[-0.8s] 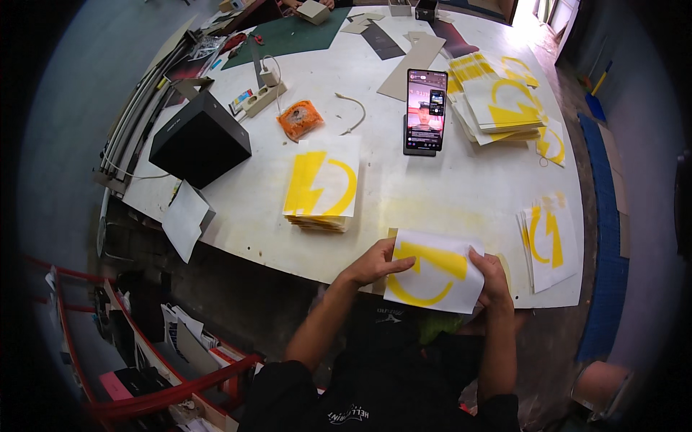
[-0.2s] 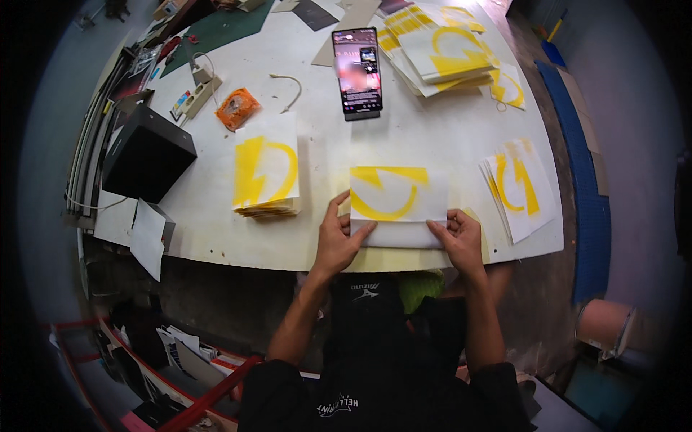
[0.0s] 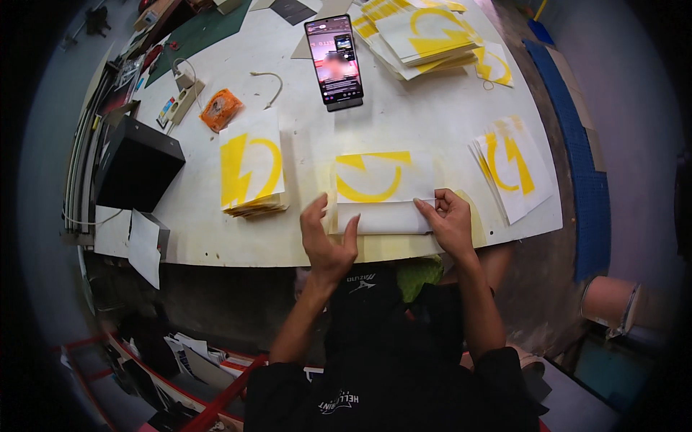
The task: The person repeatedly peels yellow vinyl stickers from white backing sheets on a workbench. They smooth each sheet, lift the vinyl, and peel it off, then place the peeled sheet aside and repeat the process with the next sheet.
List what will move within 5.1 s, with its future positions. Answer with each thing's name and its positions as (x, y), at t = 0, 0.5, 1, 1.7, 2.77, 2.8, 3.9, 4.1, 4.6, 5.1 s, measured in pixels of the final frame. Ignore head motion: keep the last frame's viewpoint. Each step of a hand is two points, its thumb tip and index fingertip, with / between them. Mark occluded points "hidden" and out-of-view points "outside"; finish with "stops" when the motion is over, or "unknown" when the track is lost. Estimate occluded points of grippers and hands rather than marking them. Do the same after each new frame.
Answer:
white paper sheet with yellow logo: (384, 193) (380, 198) (381, 208) (412, 206) (410, 204) (410, 204) (400, 204) stops
translucent yellow ruler: (467, 210) (467, 210) (467, 210) (467, 210) (467, 210) (467, 210) (467, 210) (467, 210) (467, 217) (422, 250)
left hand: (356, 219)/(335, 194) (374, 242)/(383, 228) (366, 272)/(358, 239) (389, 278)/(389, 247) (374, 256)/(373, 232) (374, 255)/(371, 226) (373, 258)/(357, 176) (372, 259)/(354, 175) (377, 256)/(373, 177) (377, 259)/(387, 183)
right hand: (417, 202)/(421, 198) (407, 240)/(407, 229) (382, 264)/(382, 244) (377, 220)/(376, 191) (371, 207)/(373, 168) (371, 206)/(373, 166) (405, 266)/(409, 236) (446, 257)/(453, 233) (469, 225)/(485, 225) (430, 260)/(433, 243)

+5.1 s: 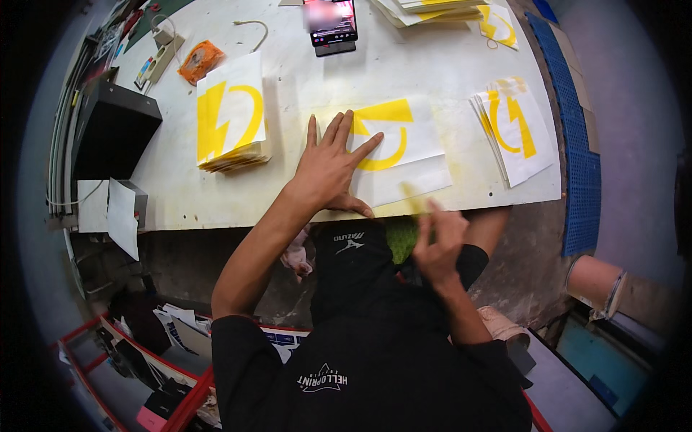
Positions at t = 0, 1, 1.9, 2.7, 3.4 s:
white paper sheet with yellow logo: (393, 154) (393, 162) (389, 155) (384, 177) (382, 176)
translucent yellow ruler: (417, 207) (450, 192) (456, 111) stops
left hand: (366, 217)/(379, 134) (370, 226)/(380, 142) (362, 206)/(371, 136) (355, 216)/(360, 198) (354, 221)/(358, 202)
right hand: (425, 219)/(428, 201) (445, 209)/(453, 191) (435, 161)/(443, 130) (412, 216)/(409, 203) (411, 215)/(408, 200)

